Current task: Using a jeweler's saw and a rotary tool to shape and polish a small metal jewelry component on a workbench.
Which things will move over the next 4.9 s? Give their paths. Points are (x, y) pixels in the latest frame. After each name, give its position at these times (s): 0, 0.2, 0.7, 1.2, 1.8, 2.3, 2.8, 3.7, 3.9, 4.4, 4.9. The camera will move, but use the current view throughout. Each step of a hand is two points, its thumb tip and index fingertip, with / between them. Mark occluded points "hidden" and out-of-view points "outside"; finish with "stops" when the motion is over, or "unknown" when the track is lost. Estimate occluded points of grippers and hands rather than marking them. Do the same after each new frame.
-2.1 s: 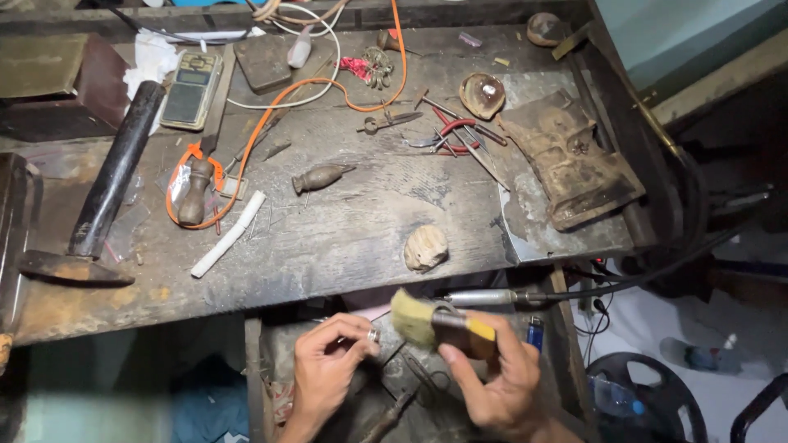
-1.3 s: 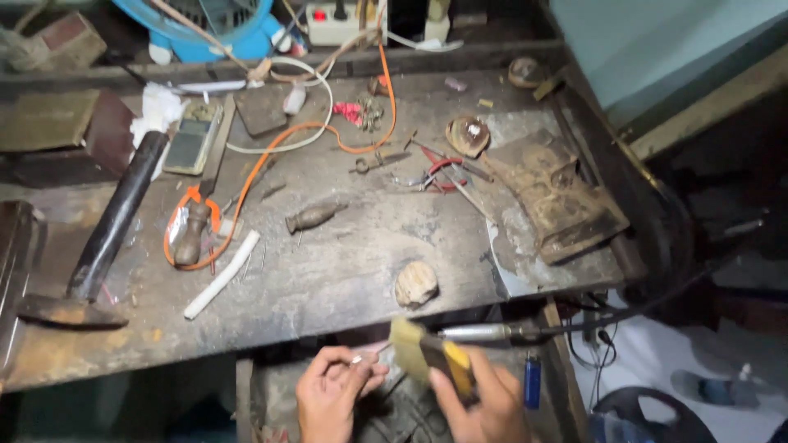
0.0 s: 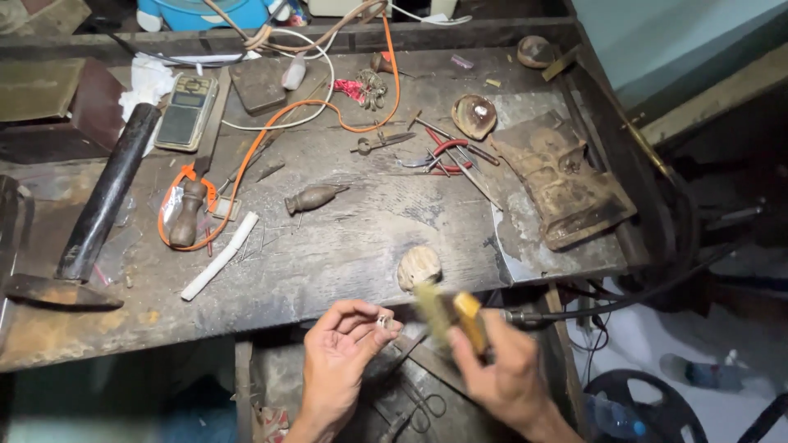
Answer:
yellow-handled flat brush: (451, 319) (491, 255) (476, 219) stops
small silver ring: (383, 321) (391, 297) (413, 298) (417, 309) (422, 315) (394, 292) (372, 283) (423, 232) (431, 236) stops
silver rotary tool handpiece: (492, 316) (492, 316) (492, 316) (492, 316) (492, 316) (474, 319) (483, 316) (472, 244) (475, 242) (470, 240) (468, 241)
left hand: (394, 336)/(375, 315) (394, 311)/(389, 292) (412, 309)/(409, 291) (416, 316)/(406, 290) (413, 317)/(409, 296) (392, 296)/(391, 285) (372, 287)/(373, 278) (430, 243)/(432, 232) (435, 241)/(436, 234) stops
right hand: (457, 335)/(475, 335) (489, 274)/(513, 233) (435, 319)/(434, 303) (429, 320)/(425, 304) (430, 321)/(431, 308) (483, 322)/(485, 309) (496, 328)/(498, 311) (475, 258)/(477, 233) (474, 254)/(470, 232) (469, 251)/(469, 231) (468, 252)/(468, 233)

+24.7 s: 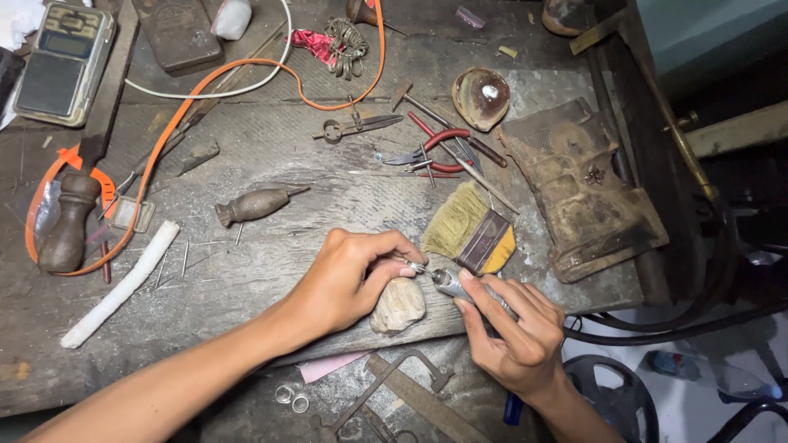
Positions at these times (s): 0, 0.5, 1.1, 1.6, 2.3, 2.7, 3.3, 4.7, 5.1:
silver rotary tool handpiece: (459, 288) (460, 289) (459, 288) (458, 288) (474, 288) (478, 278) (475, 278) (476, 282) (469, 286)
left hand: (409, 263)/(418, 265) (411, 263)/(418, 265) (411, 262)/(418, 266) (415, 263)/(419, 265) (410, 261)/(419, 260) (414, 260)/(425, 264) (407, 262)/(431, 244) (416, 264)/(422, 253) (421, 267)/(424, 258)
right hand: (460, 291)/(463, 274) (460, 292)/(463, 276) (457, 292)/(461, 276) (458, 292)/(461, 276) (472, 291)/(480, 275) (477, 283)/(484, 265) (474, 283)/(483, 265) (474, 284)/(480, 266) (467, 293)/(472, 272)

